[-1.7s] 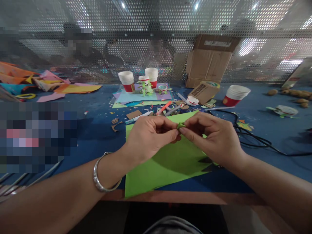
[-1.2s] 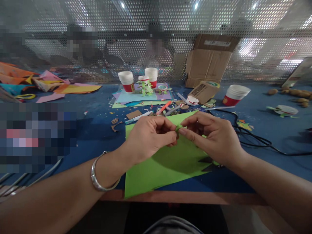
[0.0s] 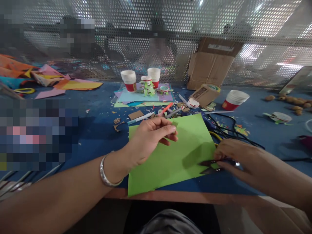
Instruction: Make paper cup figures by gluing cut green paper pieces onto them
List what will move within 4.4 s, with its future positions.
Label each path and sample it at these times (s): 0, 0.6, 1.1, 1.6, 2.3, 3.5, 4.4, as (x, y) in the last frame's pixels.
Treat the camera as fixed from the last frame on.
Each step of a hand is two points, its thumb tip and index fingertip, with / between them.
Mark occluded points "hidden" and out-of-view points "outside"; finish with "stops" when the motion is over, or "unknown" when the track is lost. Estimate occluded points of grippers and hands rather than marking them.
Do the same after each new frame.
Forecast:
small green paper cutout: (175, 125) (173, 122) (174, 120) (168, 116) (172, 117) (175, 121) (175, 121)
dark thread snips: (215, 166) (218, 165) (217, 139) (177, 112) (179, 117) (178, 120) (178, 120)
left hand: (179, 126)/(174, 131) (178, 123)/(174, 128) (178, 122)/(174, 126) (173, 116)/(168, 120) (176, 119)/(173, 122) (179, 123)/(175, 126) (179, 123)/(174, 128)
right hand: (217, 160)/(216, 164) (226, 169)/(218, 165) (223, 141)/(222, 146) (182, 121)/(181, 132) (183, 121)/(183, 133) (183, 125)/(183, 136) (181, 125)/(183, 136)

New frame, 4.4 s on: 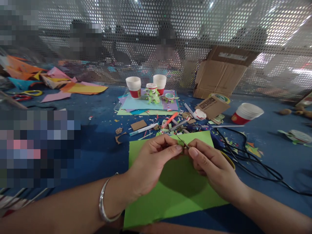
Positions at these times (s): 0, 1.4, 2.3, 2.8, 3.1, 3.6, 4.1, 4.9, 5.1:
small green paper cutout: (182, 144) (178, 146) (179, 148) (179, 148) (180, 146) (182, 146) (183, 146) (184, 153) (183, 152)
dark thread snips: (186, 146) (184, 147) (185, 150) (187, 147) (187, 149) (188, 149) (187, 148) (199, 147) (199, 147)
left hand: (186, 147)/(181, 152) (180, 150)/(178, 152) (182, 149)/(177, 153) (181, 148)/(177, 154) (183, 145)/(178, 148) (185, 146)/(180, 148) (187, 146)/(181, 148) (195, 156)/(184, 152) (192, 156)/(182, 155)

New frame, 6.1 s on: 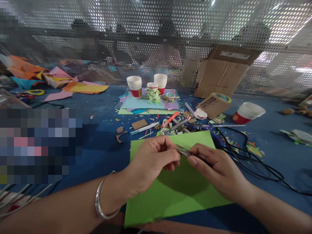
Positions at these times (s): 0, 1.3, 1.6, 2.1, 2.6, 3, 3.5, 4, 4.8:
small green paper cutout: (179, 151) (179, 149) (180, 149) (182, 156) (185, 150) (181, 145) (178, 145) (177, 145) (178, 153)
dark thread snips: (187, 152) (190, 148) (190, 149) (194, 152) (202, 149) (198, 149) (192, 151) (191, 151) (188, 157)
left hand: (182, 155)/(174, 156) (184, 151)/(175, 154) (184, 151)/(175, 153) (186, 164)/(180, 160) (192, 154)/(181, 153) (186, 147)/(179, 147) (179, 145)/(175, 144) (179, 145)/(175, 146) (184, 163)/(177, 158)
right hand: (186, 157)/(191, 167) (188, 152)/(192, 161) (187, 154)/(191, 161) (185, 156)/(188, 163) (189, 151)/(191, 157) (191, 157)/(188, 160) (195, 153)/(194, 170) (197, 153)/(198, 174) (192, 155)/(199, 178)

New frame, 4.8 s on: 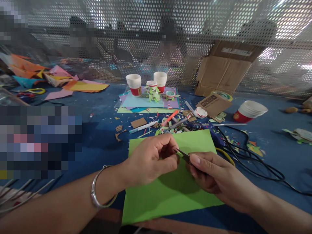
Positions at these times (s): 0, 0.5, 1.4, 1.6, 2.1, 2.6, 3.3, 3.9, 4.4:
small green paper cutout: (176, 151) hidden hidden hidden hidden hidden (160, 127) (172, 141) (181, 152)
dark thread snips: (186, 156) (193, 143) (217, 136) (217, 137) (191, 92) (170, 94) (187, 161) (183, 177) (183, 177)
large green paper sheet: (172, 174) (172, 174) (174, 173) (176, 172) (149, 123) (138, 109) (136, 112) stops
left hand: (182, 162)/(174, 157) (182, 160)/(175, 154) (164, 139)/(159, 139) (165, 141)/(162, 140) (181, 164)/(179, 163) (177, 166)/(174, 164) (162, 128)/(157, 133) (175, 143)/(169, 144) (183, 155)/(178, 155)
right hand: (189, 154)/(196, 177) (196, 147)/(196, 163) (204, 142)/(213, 139) (203, 143)/(213, 146) (179, 98)/(189, 105) (161, 97)/(164, 98) (186, 165)/(184, 162) (186, 162)/(184, 159) (187, 155)/(183, 158)

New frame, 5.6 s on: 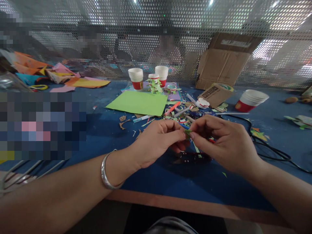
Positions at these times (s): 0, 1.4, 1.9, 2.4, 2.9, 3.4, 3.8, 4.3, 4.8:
small green paper cutout: (188, 133) (187, 134) (188, 133) (189, 134) (191, 138) (192, 142) (184, 136) (183, 138) (186, 137)
left hand: (190, 135)/(187, 140) (192, 133)/(187, 138) (187, 133)/(184, 138) (187, 136)/(184, 140) (185, 142)/(183, 150) (191, 141)/(188, 143) (182, 133)/(182, 135) (181, 135)/(181, 137) (188, 130)/(184, 138)
right hand: (193, 135)/(191, 136) (194, 135)/(189, 135) (192, 134)/(191, 136) (193, 136)/(192, 140) (193, 143)/(192, 146) (189, 146)/(194, 144) (190, 139)/(188, 136) (190, 139)/(185, 139) (191, 137)/(189, 141)

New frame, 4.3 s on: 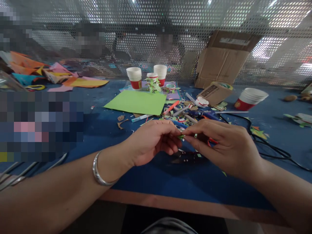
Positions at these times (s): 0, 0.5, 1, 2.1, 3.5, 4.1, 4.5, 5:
small green paper cutout: (181, 136) (184, 135) (186, 134) (186, 135) (166, 144) (171, 123) (169, 116) (170, 113)
left hand: (179, 134)/(180, 136) (186, 129)/(183, 137) (199, 141)/(183, 137) (188, 141)/(181, 141) (164, 142)/(163, 145) (172, 122)/(168, 124) (171, 116)/(167, 116) (169, 112)/(165, 113)
right hand: (188, 138)/(184, 138) (190, 136)/(187, 140) (190, 135)/(190, 139) (190, 134)/(190, 139) (188, 139)/(186, 145) (189, 160)/(189, 161) (190, 156)/(193, 160) (187, 164)/(185, 160)

